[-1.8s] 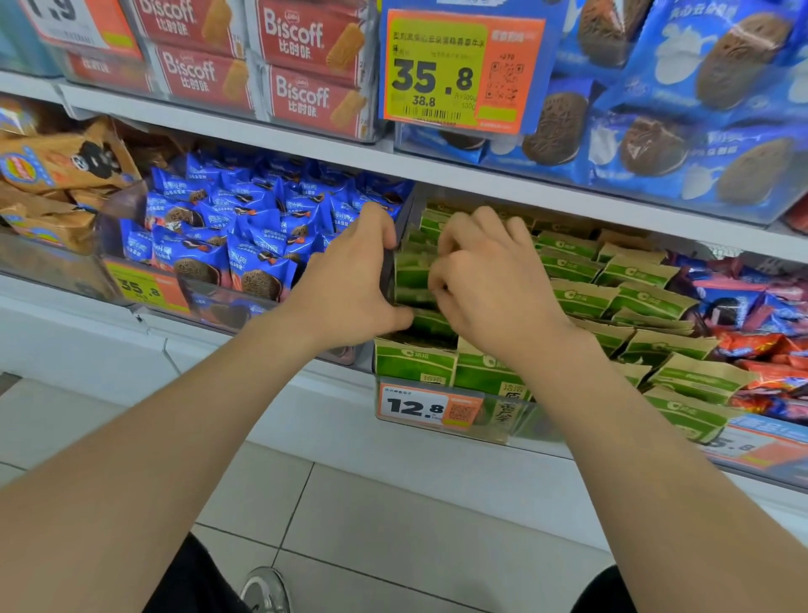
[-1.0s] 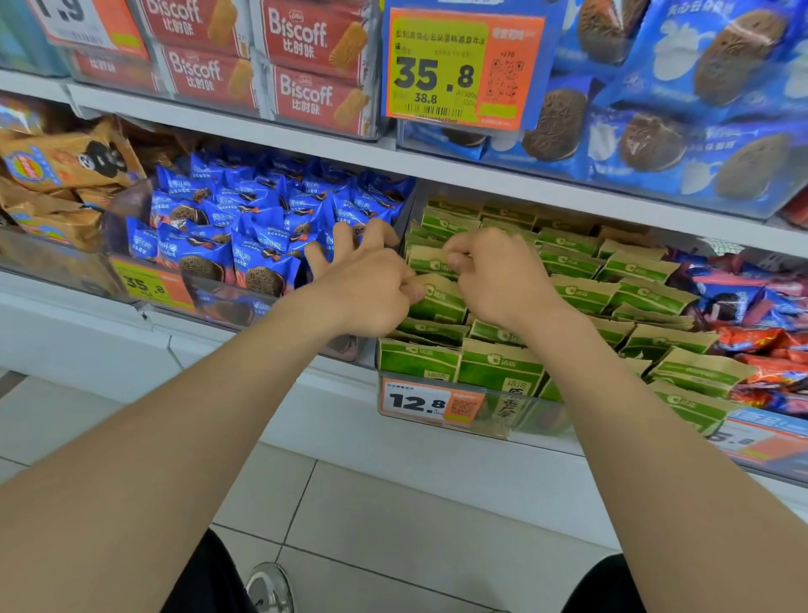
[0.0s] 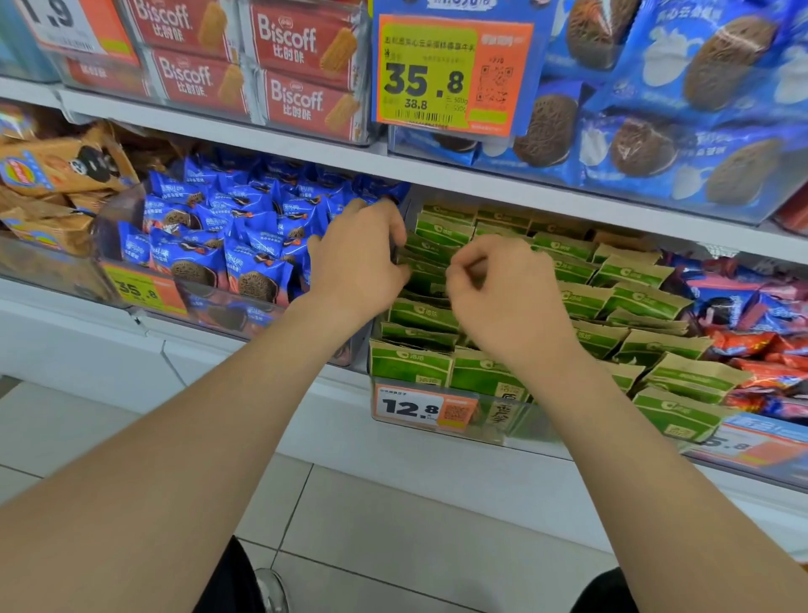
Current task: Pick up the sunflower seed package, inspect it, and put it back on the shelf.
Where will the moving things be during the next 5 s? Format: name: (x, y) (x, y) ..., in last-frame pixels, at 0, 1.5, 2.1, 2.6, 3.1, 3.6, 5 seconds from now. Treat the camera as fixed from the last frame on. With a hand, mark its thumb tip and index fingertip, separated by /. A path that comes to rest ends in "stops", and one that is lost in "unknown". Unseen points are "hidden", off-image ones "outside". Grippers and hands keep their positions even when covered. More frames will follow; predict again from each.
green sunflower seed packet: hidden (425, 246) (432, 258) (490, 298) (434, 332) (446, 347) (454, 261)
left hand: (408, 267)/(405, 243) (391, 289)/(394, 294) (417, 297)/(410, 302) (384, 225)/(412, 248) (404, 263)/(421, 266) (443, 265)/(447, 292) (424, 304)/(427, 334)
right hand: (455, 267)/(447, 271) (460, 252)/(445, 240) (475, 240)/(453, 224) (579, 226)/(550, 233) (481, 261)/(433, 279) (479, 264)/(459, 289) (465, 276)/(463, 311)

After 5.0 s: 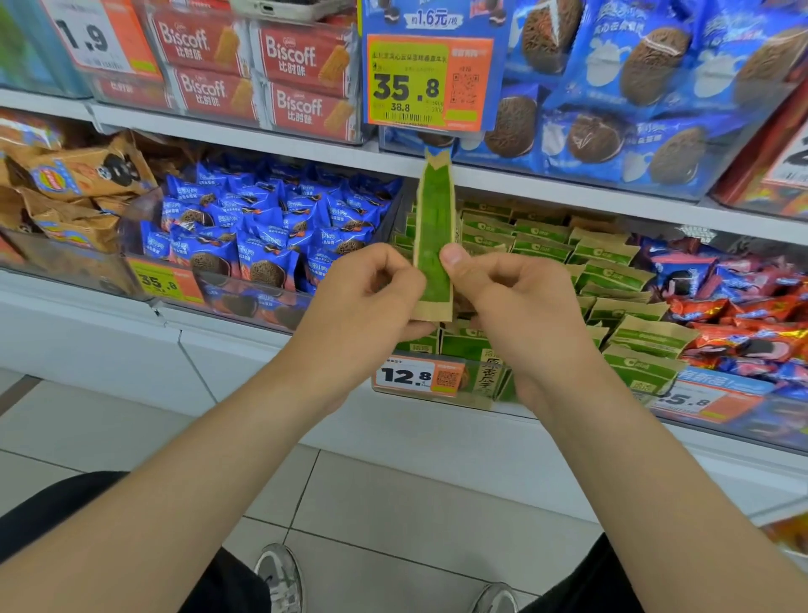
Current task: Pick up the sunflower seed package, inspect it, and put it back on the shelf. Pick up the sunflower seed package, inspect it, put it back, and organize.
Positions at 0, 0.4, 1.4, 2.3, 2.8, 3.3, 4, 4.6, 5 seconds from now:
green sunflower seed packet: (436, 238) (426, 262) (443, 232) (409, 337) (447, 349) (494, 212) (449, 221) (412, 259) (412, 262)
left hand: (413, 275)/(415, 301) (403, 266)/(419, 262) (425, 277)/(450, 259) (411, 247)/(413, 277) (450, 309)/(438, 348) (405, 189)/(425, 232) (429, 296)/(410, 285) (408, 291)/(406, 286) (404, 290)/(403, 291)
right hand: (445, 249)/(446, 281) (470, 248)/(445, 237) (447, 267)/(441, 266) (434, 251)/(434, 283) (464, 261)/(495, 288) (513, 214)/(537, 192) (455, 221)/(480, 211) (438, 256)/(418, 245) (412, 282)/(413, 245)

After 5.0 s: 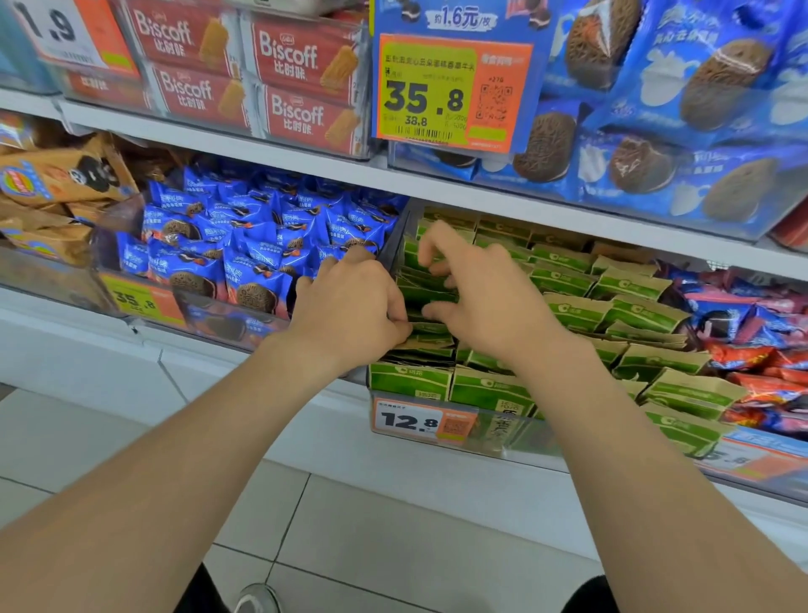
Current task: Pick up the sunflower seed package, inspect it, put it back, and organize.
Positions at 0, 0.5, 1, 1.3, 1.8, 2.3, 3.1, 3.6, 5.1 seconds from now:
green sunflower seed packet: hidden hidden hidden hidden hidden (420, 271) (425, 261) (421, 262) (450, 344)
left hand: (411, 322)/(409, 323) (409, 323)/(411, 324) (390, 316)/(389, 312) (402, 297)/(393, 292) (407, 292)/(407, 279) (406, 301)/(413, 290) (409, 308)/(401, 297) (414, 304)/(403, 294) (496, 271)/(467, 291)
right hand: (419, 314)/(422, 272) (442, 287)/(428, 286) (438, 293)/(426, 309) (429, 285)/(435, 301) (436, 277)/(432, 276) (455, 278)/(445, 251) (442, 252)/(439, 227) (446, 260)/(444, 249) (492, 275)/(458, 275)

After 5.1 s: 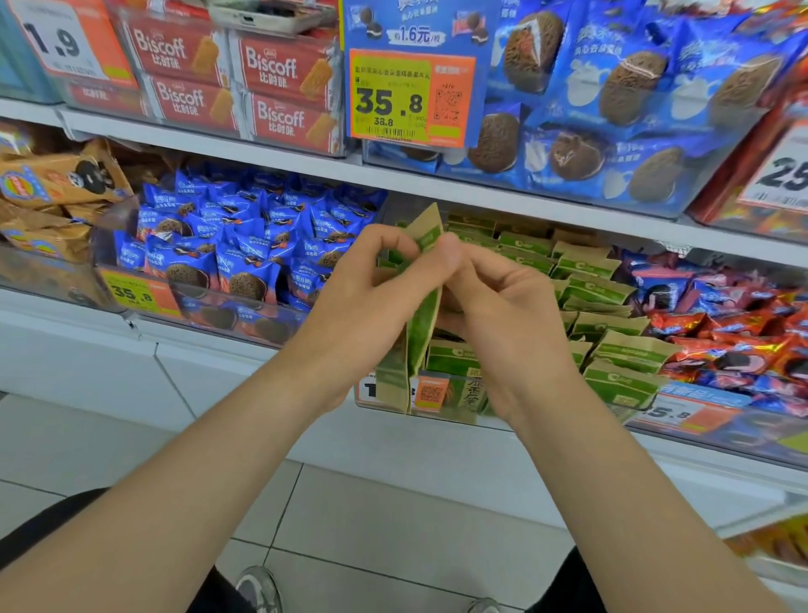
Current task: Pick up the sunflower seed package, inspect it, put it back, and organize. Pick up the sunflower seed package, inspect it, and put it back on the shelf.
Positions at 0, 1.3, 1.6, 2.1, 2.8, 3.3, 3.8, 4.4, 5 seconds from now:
green sunflower seed packet: (417, 310) (432, 256) (430, 253) (427, 263) (416, 245) (428, 251) (424, 327) (423, 362) (445, 324)
left hand: (449, 243)/(430, 264) (424, 249)/(412, 301) (419, 286)/(423, 316) (403, 277)/(435, 289) (430, 267)/(425, 262) (415, 285)/(427, 267) (428, 258)/(426, 283) (434, 280)/(440, 303) (418, 288)/(421, 331)
right hand: (449, 249)/(422, 252) (433, 244)/(433, 292) (440, 248)/(441, 298) (436, 265)/(433, 260) (436, 268)/(426, 275) (444, 268)/(425, 282) (447, 256)/(449, 302) (429, 271)/(444, 248) (466, 282)/(469, 275)

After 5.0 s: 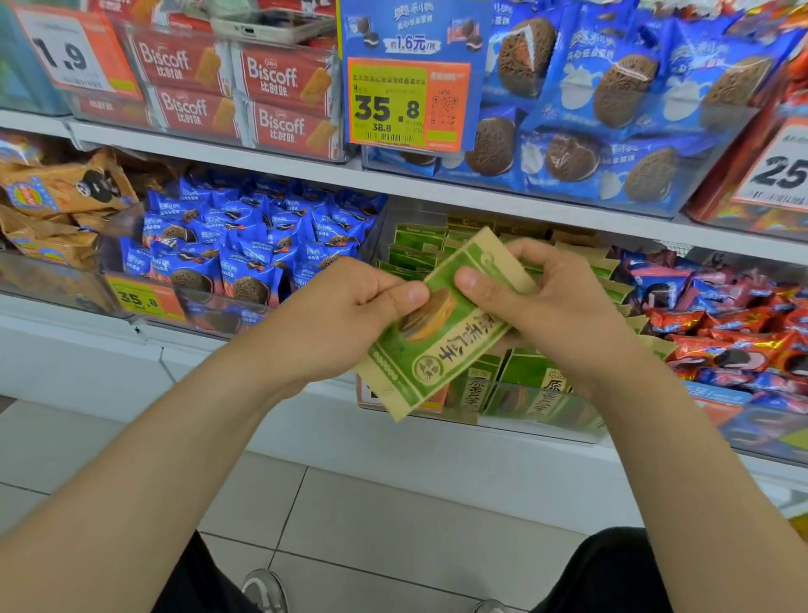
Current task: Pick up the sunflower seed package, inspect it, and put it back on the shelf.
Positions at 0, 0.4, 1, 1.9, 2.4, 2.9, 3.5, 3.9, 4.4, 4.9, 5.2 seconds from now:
green sunflower seed packet: (444, 325) (485, 220) (441, 232) (409, 260) (411, 281) hidden hidden hidden hidden hidden hidden
green sunflower seed packet: hidden hidden hidden hidden hidden hidden (405, 259) (409, 256) (465, 221) (407, 331) (415, 318)
left hand: (418, 290)/(422, 332) (372, 238)/(381, 252) (376, 283)/(390, 273) (365, 297)/(373, 271) (376, 280)/(378, 273) (388, 278)/(381, 273) (384, 271)/(384, 273) (383, 276)/(390, 274) (341, 252)/(369, 245) (401, 256)/(396, 246) (427, 230)/(419, 254)
right hand: (465, 283)/(468, 277) (497, 229)/(517, 201) (445, 237)/(465, 226) (430, 255)/(418, 243) (441, 252)/(413, 223) (410, 272)/(408, 270) (425, 261)/(419, 249) (432, 258)/(428, 251) (542, 186)/(537, 184) (457, 248)/(428, 272) (454, 259)/(430, 264)

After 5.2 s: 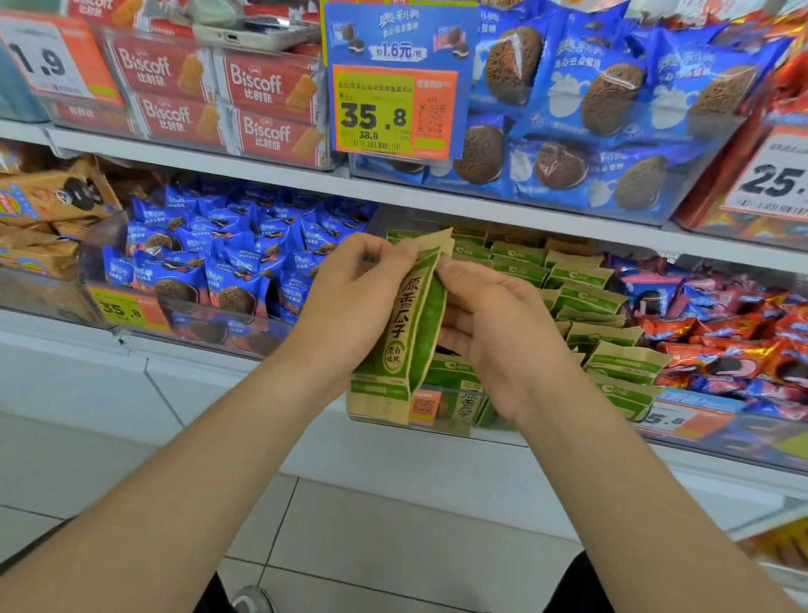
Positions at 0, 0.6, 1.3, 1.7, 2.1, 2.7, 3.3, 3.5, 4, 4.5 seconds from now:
green sunflower seed packet: (404, 329) (416, 309) (414, 274) (412, 270) (416, 281) (408, 271) (420, 262) (419, 262) (405, 360) (381, 358)
left hand: (415, 239)/(407, 263) (423, 250)/(434, 268) (415, 269)/(409, 304) (402, 294)/(400, 315) (387, 304)/(397, 308) (384, 287)/(389, 266) (413, 316)/(411, 262) (420, 311)/(407, 267) (403, 263)/(404, 295) (393, 266)/(407, 300)
right hand: (442, 269)/(418, 273) (444, 263)/(423, 278) (430, 263)/(426, 297) (427, 275)/(415, 317) (414, 269)/(418, 278) (439, 277)/(410, 285) (439, 269)/(425, 290) (434, 274)/(421, 295) (426, 273)/(421, 313) (417, 296)/(403, 265)

